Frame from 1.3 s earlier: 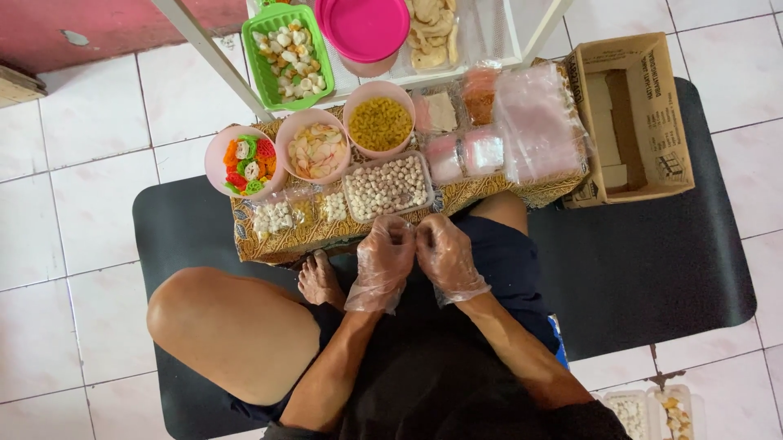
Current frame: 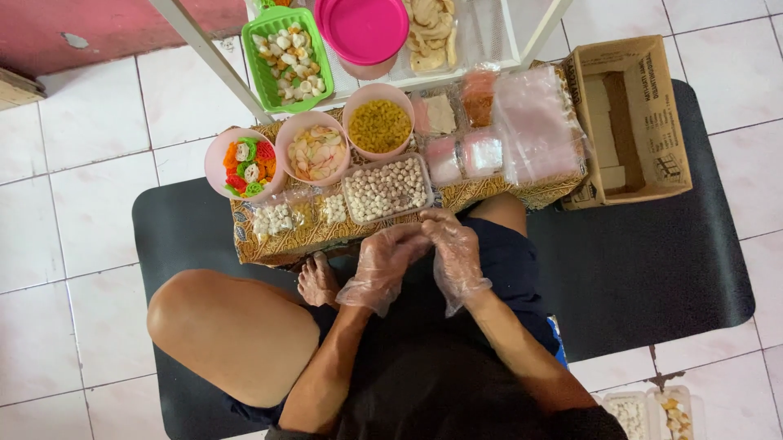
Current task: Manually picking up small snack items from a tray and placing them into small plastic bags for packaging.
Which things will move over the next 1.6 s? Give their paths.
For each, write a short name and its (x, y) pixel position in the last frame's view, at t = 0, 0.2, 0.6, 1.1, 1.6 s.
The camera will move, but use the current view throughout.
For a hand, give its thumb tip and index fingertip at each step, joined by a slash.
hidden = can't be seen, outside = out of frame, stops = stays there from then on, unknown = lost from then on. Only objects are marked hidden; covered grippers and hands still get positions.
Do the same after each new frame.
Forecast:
small clear plastic bag: (416, 230) (403, 243) (404, 241) (404, 234) (390, 223)
left hand: (432, 244)/(428, 232) (406, 220)/(410, 222) (406, 224)/(411, 230) (406, 217)/(402, 213) (372, 206)/(373, 198)
right hand: (421, 222)/(419, 233) (397, 256)/(404, 232) (405, 253)/(414, 244) (409, 239)/(411, 242) (415, 230)/(408, 223)

